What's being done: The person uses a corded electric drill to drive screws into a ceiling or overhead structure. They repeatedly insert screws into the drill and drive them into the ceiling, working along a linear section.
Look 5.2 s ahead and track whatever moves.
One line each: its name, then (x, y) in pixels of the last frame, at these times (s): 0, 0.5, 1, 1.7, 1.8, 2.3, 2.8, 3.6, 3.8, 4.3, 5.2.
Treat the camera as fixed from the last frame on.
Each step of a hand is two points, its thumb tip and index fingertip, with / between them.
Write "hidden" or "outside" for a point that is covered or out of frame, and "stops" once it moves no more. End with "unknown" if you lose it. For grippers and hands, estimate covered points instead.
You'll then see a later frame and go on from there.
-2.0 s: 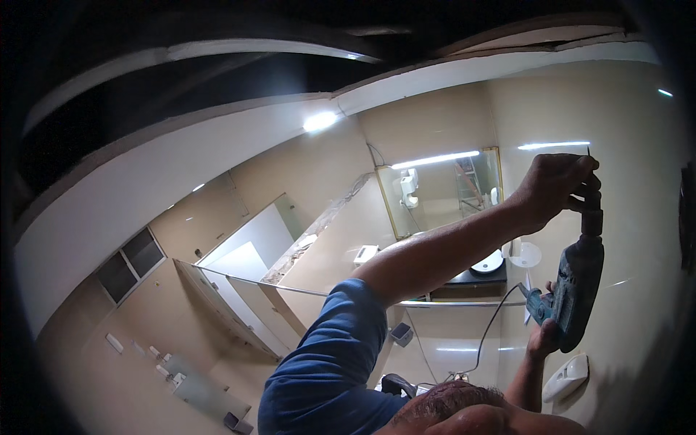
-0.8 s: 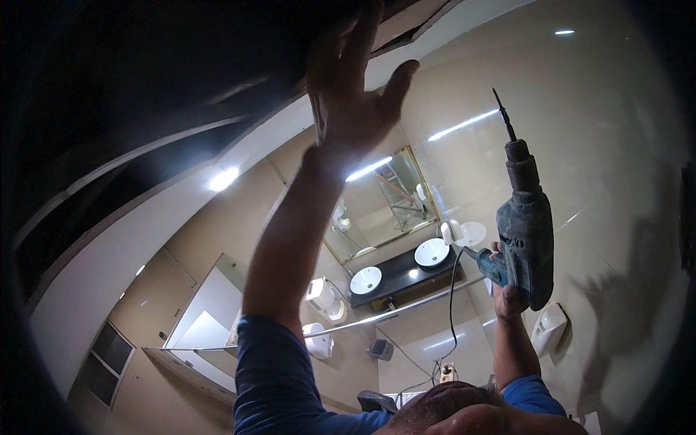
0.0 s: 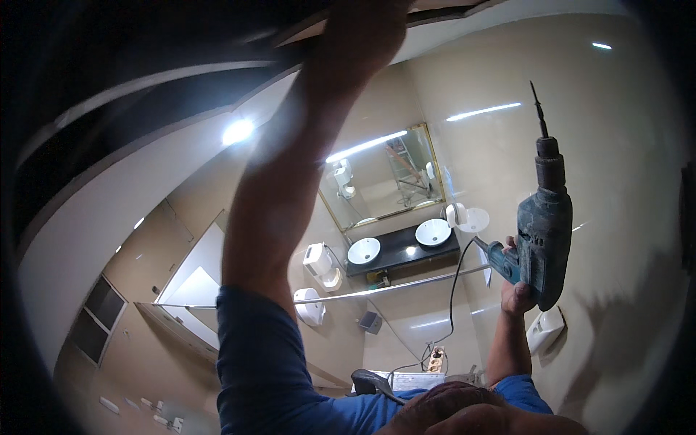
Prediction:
wooden batten: (397, 10) (398, 16) (405, 21) (405, 19) (402, 20) (378, 29) (351, 34) (356, 43) (361, 45) (355, 42) (361, 38)
black screw: (534, 89) (539, 94) (537, 98) (535, 99) (535, 99) (534, 99) (525, 100) (512, 105) (515, 106) (518, 107) (518, 111)
left hand: (383, 5)/outside (415, 14)/outside (425, 19)/outside (405, 19)/outside (405, 26)/outside (384, 34)/(409, 1) (349, 34)/(376, 5) (373, 39)/(401, 20) (364, 47)/(390, 22) (364, 42)/(391, 8) (385, 55)/outside

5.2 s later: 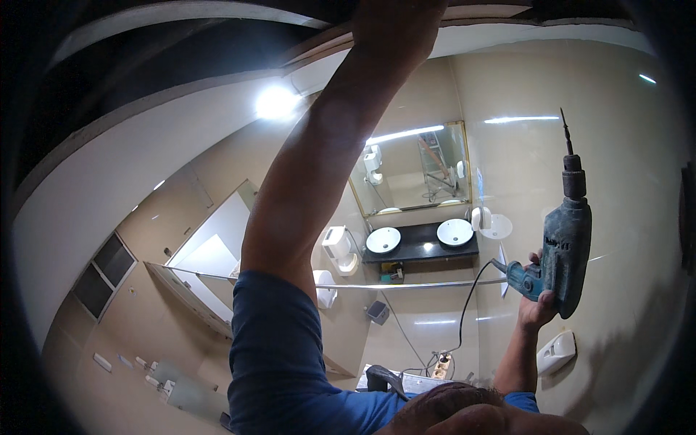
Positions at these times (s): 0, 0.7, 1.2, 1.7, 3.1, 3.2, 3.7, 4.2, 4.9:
teal corded electric drill: (567, 243) (559, 242) (556, 237) (537, 221) (515, 183) (511, 176) (503, 165) (506, 160) (507, 157)
wooden batten: (408, 16) (417, 17) (435, 22) (438, 25) (454, 38) (452, 39) (442, 37) (450, 39) (452, 35)
black screw: (563, 115) (547, 112) (543, 117) (518, 108) (493, 79) (490, 74) (484, 63) (487, 58) (487, 54)
left hand: (434, 34)/outside (453, 13)/outside (452, 18)/outside (452, 52)/outside (465, 56)/outside (466, 55)/outside (464, 56)/(448, 26) (476, 57)/(459, 28) (478, 55)/(460, 26)
right hand: (543, 294)/(562, 252) (537, 294)/(554, 253) (539, 289)/(553, 248) (525, 270)/(531, 234) (505, 227)/(505, 199) (501, 221)/(502, 193) (494, 208)/(495, 182) (496, 205)/(495, 178) (498, 202)/(497, 174)

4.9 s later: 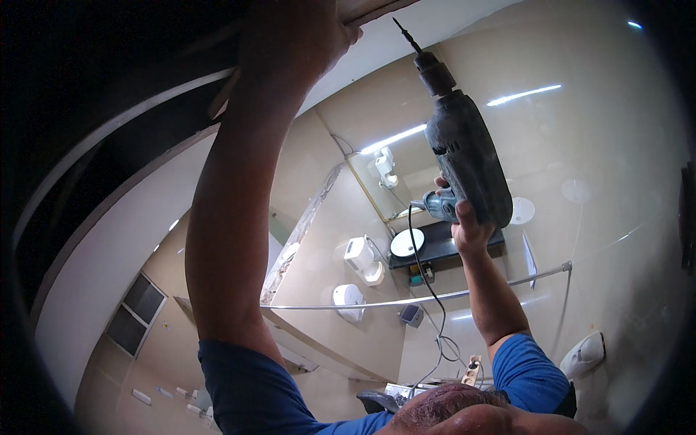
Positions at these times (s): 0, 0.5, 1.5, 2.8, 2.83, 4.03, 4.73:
teal corded electric drill: (463, 142) (489, 151) (508, 158) (521, 171) (523, 170) (519, 176) (513, 175)
wooden batten: (312, 23) (320, 9) (307, 11) (283, 14) (278, 17) (236, 41) (257, 33)
black screw: (397, 24) (429, 28) (442, 15) (462, 13) (461, 12) (453, 13) (442, 17)
left hand: (356, 29)/(320, 9) (357, 18)/(324, 6) (339, 7)/(321, 5) (288, 3)/(291, 7) (287, 4)/(290, 8) (235, 23)/(226, 14) (283, 23)/(267, 17)
right hand: (457, 203)/(459, 168) (480, 211)/(483, 174) (496, 224)/(508, 176) (505, 240)/(519, 188) (506, 241)/(520, 189) (500, 255)/(518, 195) (497, 255)/(513, 194)

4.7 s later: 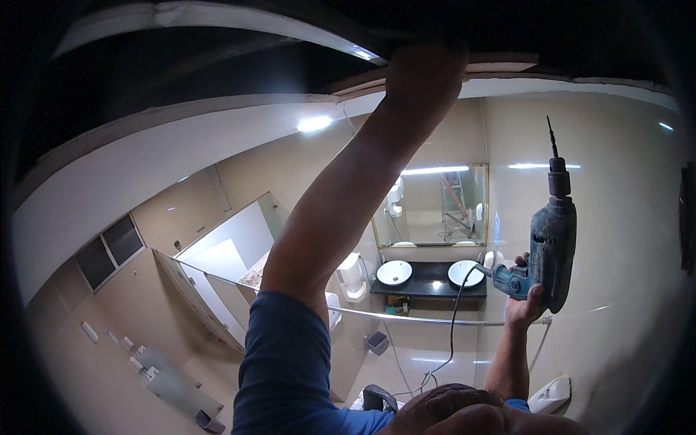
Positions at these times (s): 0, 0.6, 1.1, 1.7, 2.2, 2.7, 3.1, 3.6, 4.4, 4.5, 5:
teal corded electric drill: (552, 241) (546, 238) (533, 236) (532, 234) (523, 232) (522, 228) (522, 226) (525, 225) (523, 222) (523, 219) (524, 215)
wooden batten: (435, 64) (450, 66) (464, 86) (479, 95) (485, 99) (486, 107) (489, 108) stops
black screw: (549, 123) (539, 124) (525, 129) (530, 133) (520, 134) (518, 130) (522, 128) (528, 127) (526, 122) stops
left hand: (459, 71)/(453, 59) (472, 81)/(470, 58) (491, 108)/(478, 77) (493, 104)/(507, 72) (492, 115)/(490, 94) (495, 120)/(490, 102) (498, 125)/(490, 105) stops
right hand: (535, 288)/(545, 253) (530, 285)/(536, 252) (520, 279)/(525, 249) (520, 274)/(522, 246) (511, 270)/(514, 243) (507, 265)/(509, 243) (508, 265)/(508, 239) (511, 264)/(512, 236) (501, 253)/(505, 239) (501, 252)/(504, 239) (500, 244)/(511, 232)

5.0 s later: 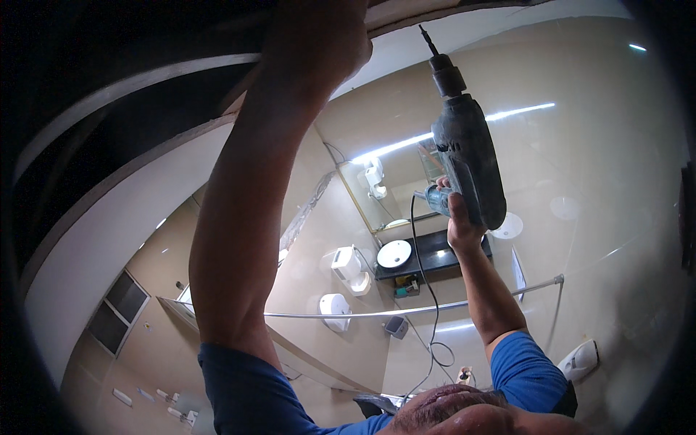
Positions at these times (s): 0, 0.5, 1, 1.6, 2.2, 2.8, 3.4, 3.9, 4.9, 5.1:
teal corded electric drill: (468, 148) (465, 142) (458, 129) (449, 121) (452, 123) (455, 125) (456, 145) (518, 230) (519, 262) (514, 263)
wooden batten: (338, 27) (331, 24) (316, 20) (306, 18) (309, 17) (376, 8) outside hidden hidden hidden
black screw: (422, 29) (418, 24) (406, 15) (394, 9) hidden hidden hidden hidden hidden hidden
left hand: (356, 41)/(340, 26) (353, 32)/(334, 14) (338, 27)/(327, 11) (320, 20)/(310, 8) (356, 24)/(322, 5) (338, 10)/(321, 8) (357, 22)/outside (403, 69)/(359, 15) (376, 420)/(375, 416) (388, 427)/(386, 424)
right hand: (446, 194)/(457, 176) (446, 189)/(463, 166) (436, 178)/(483, 142) (425, 166)/(478, 128) (429, 168)/(481, 128) (434, 163)/(481, 128) (441, 178)/(490, 148) (491, 270)/(523, 242) (512, 305)/(519, 259) (506, 306)/(514, 259)

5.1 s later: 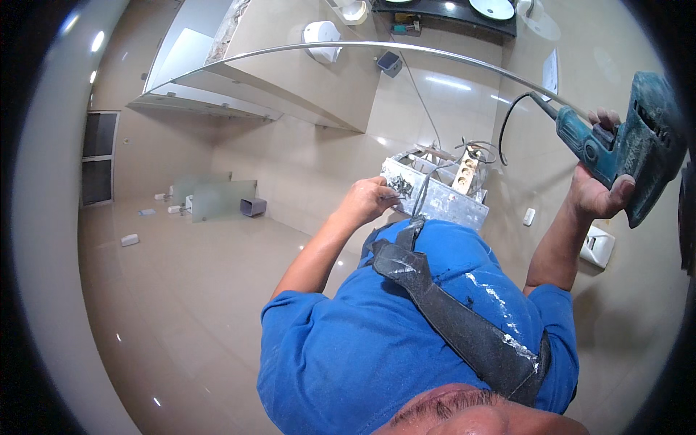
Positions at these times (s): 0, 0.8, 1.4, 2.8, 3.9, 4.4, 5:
teal corded electric drill: (646, 133) (610, 106) (627, 88) hidden hidden hidden hidden
left hand: (396, 202)/(395, 197) (419, 141)/(421, 134) unknown
right hand: (627, 176)/(634, 116) (582, 155)/(601, 117) (597, 150)/(638, 105) unknown

